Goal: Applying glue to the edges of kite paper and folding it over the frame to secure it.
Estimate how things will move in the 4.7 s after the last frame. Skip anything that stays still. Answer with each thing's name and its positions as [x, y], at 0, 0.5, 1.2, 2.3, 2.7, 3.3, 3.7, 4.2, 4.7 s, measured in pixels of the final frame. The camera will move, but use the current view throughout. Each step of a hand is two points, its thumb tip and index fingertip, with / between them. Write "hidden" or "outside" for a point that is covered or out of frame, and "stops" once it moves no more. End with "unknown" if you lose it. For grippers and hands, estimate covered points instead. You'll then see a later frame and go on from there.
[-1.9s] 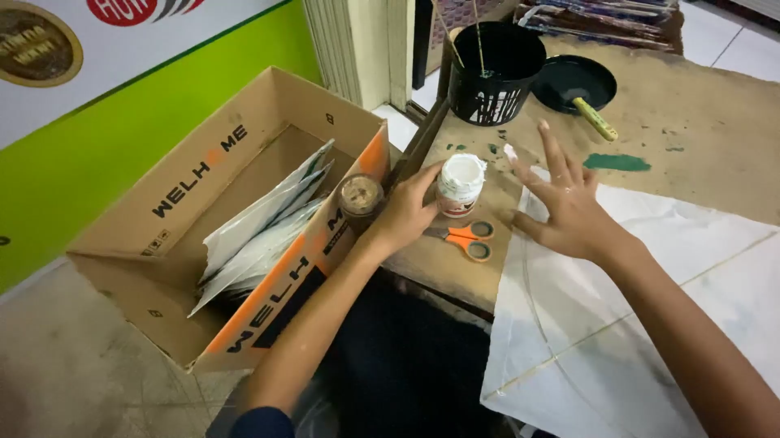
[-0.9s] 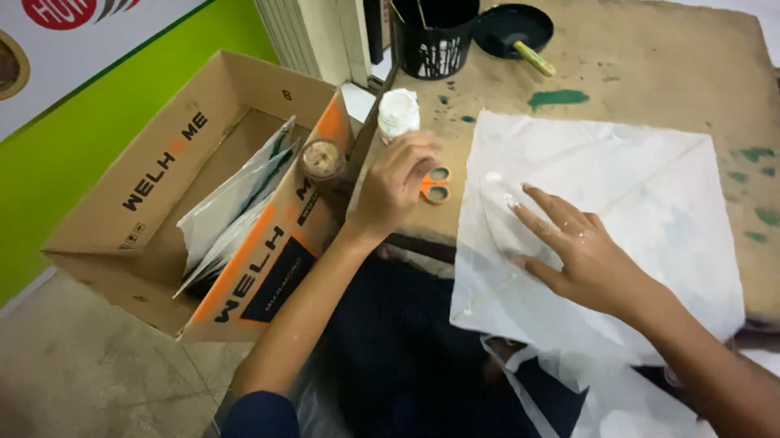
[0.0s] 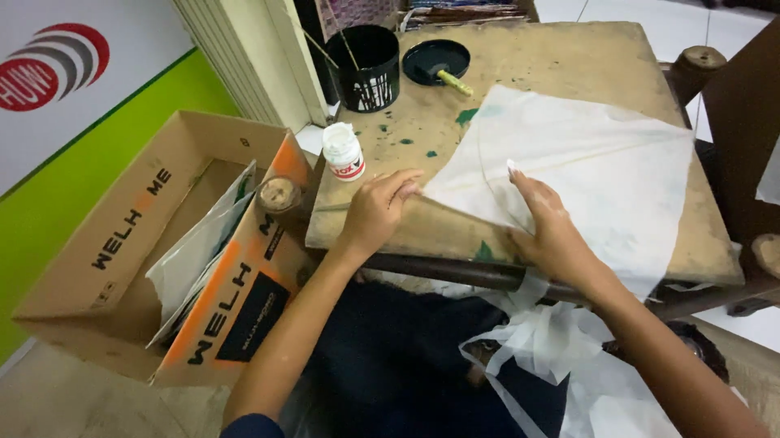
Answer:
white paper kite with bamboo frame: [573, 176] [577, 159] [565, 162] [589, 163] [584, 124] [565, 124] [573, 125] [544, 138] [592, 143]
left hand: [418, 185]/[425, 176] [470, 177]/[462, 144] [511, 166]/[504, 129] [516, 135]/[530, 117] [553, 164]/[548, 140] [544, 169]/[531, 141] [549, 190]/[555, 153] [550, 243]/[564, 195] [526, 187]/[543, 170]
right hand: [510, 233]/[514, 171] [550, 162]/[579, 100] [652, 172]/[661, 122] [715, 195]/[745, 159] [607, 230]/[612, 183] [602, 236]/[598, 180] [592, 218]/[604, 181] [598, 213]/[609, 161] [624, 215]/[652, 167]

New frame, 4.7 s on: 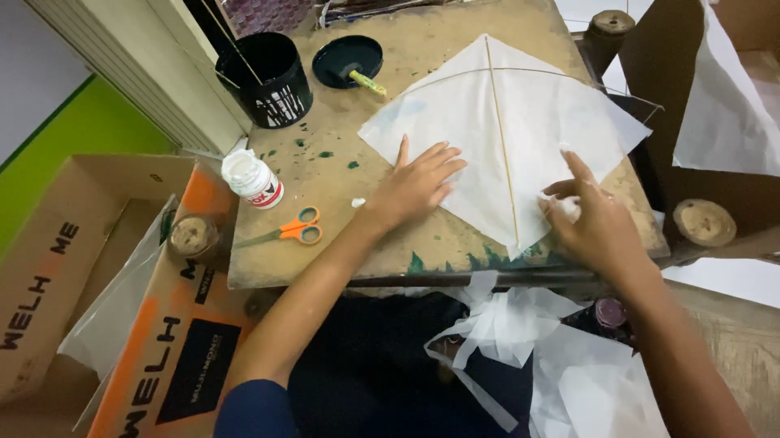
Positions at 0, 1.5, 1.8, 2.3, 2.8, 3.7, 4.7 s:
white paper kite with bamboo frame: [502, 134] [482, 125] [482, 126] [481, 128] [480, 129] [482, 135] [484, 134]
left hand: [450, 186]/[464, 165] [456, 213]/[472, 189] [456, 216]/[472, 193] [455, 213]/[468, 197] [448, 198]/[455, 182] [436, 177]/[435, 160] [330, 140]/[327, 118]
right hand: [543, 206]/[563, 151] [473, 151]/[472, 102] [465, 153]/[471, 100] [466, 154]/[469, 103] [468, 159]/[468, 111] [479, 170]/[470, 112] [389, 154]/[384, 79]

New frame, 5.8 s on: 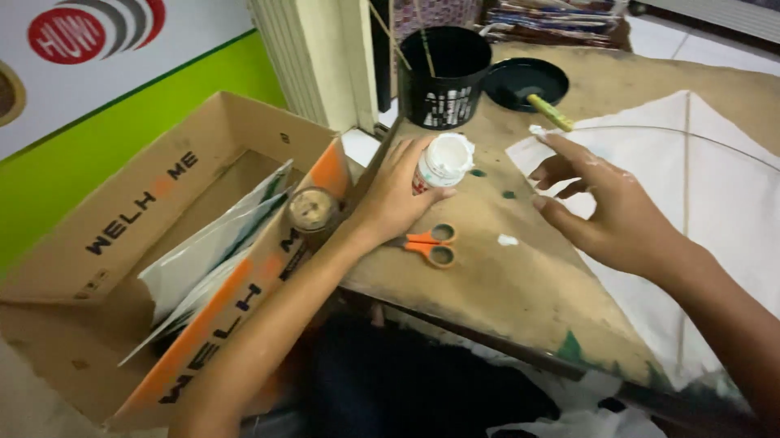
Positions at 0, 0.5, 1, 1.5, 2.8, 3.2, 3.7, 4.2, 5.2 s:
white glue jar with red label: [442, 165] [558, 179] [543, 204] [546, 213] [544, 208] [544, 205] [541, 208] [520, 177] [461, 135]
white paper kite with bamboo frame: [682, 219] [682, 219] [682, 219] [682, 219] [682, 219] [682, 219] [682, 219] [682, 219] [697, 228]
left hand: [452, 191]/[442, 138] [557, 206]/[571, 151] [537, 210]/[568, 177] [535, 219]/[574, 188] [524, 210]/[570, 181] [531, 214]/[567, 176] [530, 210]/[570, 178] [542, 203]/[535, 121] [563, 215]/[535, 218]
right hand: [543, 204]/[539, 132] [619, 246]/[589, 198] [592, 256]/[577, 218] [582, 258]/[567, 235] [591, 249]/[573, 218] [598, 248]/[580, 224] [592, 250]/[572, 221] [597, 249]/[582, 198] [609, 275]/[611, 226]

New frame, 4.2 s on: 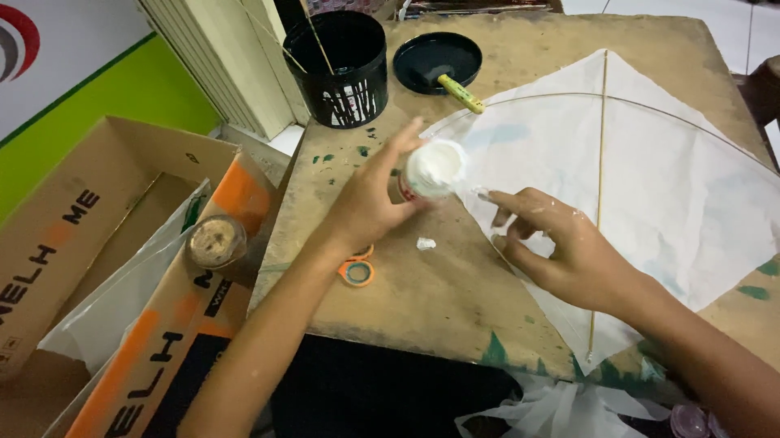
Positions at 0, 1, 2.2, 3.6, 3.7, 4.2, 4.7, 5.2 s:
white glue jar with red label: [431, 172] [359, 134] stops
white paper kite with bamboo frame: [603, 186] [620, 203] [641, 212] [626, 217] [628, 218] [618, 217] [603, 203] [603, 204]
left hand: [442, 205]/[419, 117] [465, 215]/[443, 219] [430, 198]/[424, 204] [436, 200]/[448, 181] [434, 201]/[449, 184] [418, 206]/[440, 188] [396, 197]/[419, 179] [392, 194]/[415, 175]
right hand: [504, 246]/[481, 194] [526, 266]/[517, 218] [537, 286]/[529, 225] [523, 293]/[508, 233] [525, 294]/[511, 231] [476, 259]/[463, 205] [433, 236]/[429, 191] [432, 236]/[429, 186]

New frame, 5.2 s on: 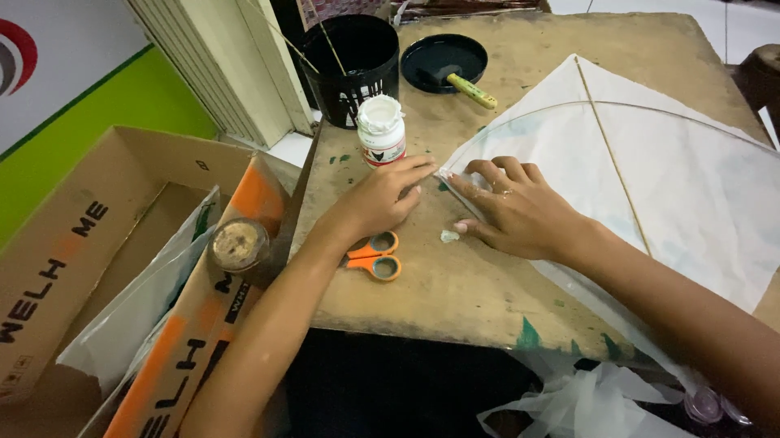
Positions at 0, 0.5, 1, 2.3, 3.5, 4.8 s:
left hand: [416, 187]/[436, 168] [421, 196]/[444, 174] [425, 197]/[438, 180] [430, 199]/[439, 183] [442, 200]/[439, 186] [447, 185]/[432, 175]
right hand: [457, 226]/[450, 178] [461, 230]/[454, 187] [460, 227]/[449, 181] [494, 247]/[486, 207] [482, 260]/[469, 206] [528, 278]/[515, 215]

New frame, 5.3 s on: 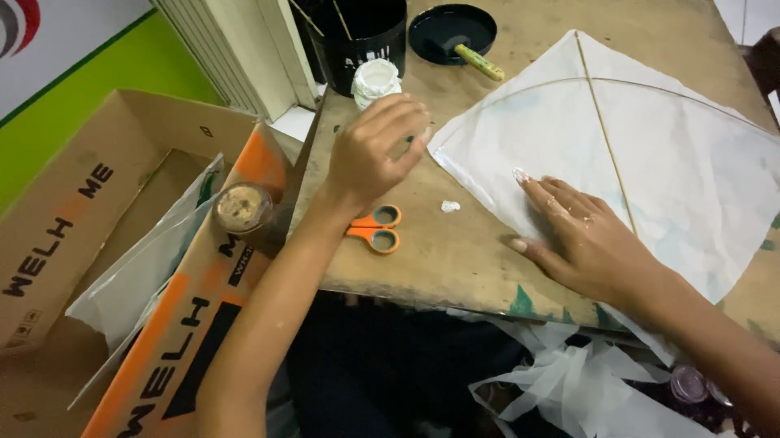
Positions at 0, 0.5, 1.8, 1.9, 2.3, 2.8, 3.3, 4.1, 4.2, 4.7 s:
white glue jar with red label: [377, 85] [375, 97] [443, 146] [440, 147] [441, 146] [434, 127] [440, 136] [452, 147] [452, 149] [444, 142]
left hand: [425, 129]/[428, 120] [399, 117]/[355, 80] [456, 182]/[448, 123] [456, 181]/[448, 123] [461, 174]/[446, 120] [450, 160]/[427, 98] [456, 168]/[443, 103] [452, 172]/[454, 122] [452, 172]/[455, 126] [447, 176]/[445, 110]
right hand: [516, 246]/[523, 175] [469, 191]/[458, 127] [494, 175]/[469, 123] [493, 176]/[469, 129] [506, 164]/[478, 134] [502, 165]/[496, 105] [496, 164]/[481, 130] [482, 192]/[473, 159] [479, 195]/[469, 167] [484, 176]/[479, 144]

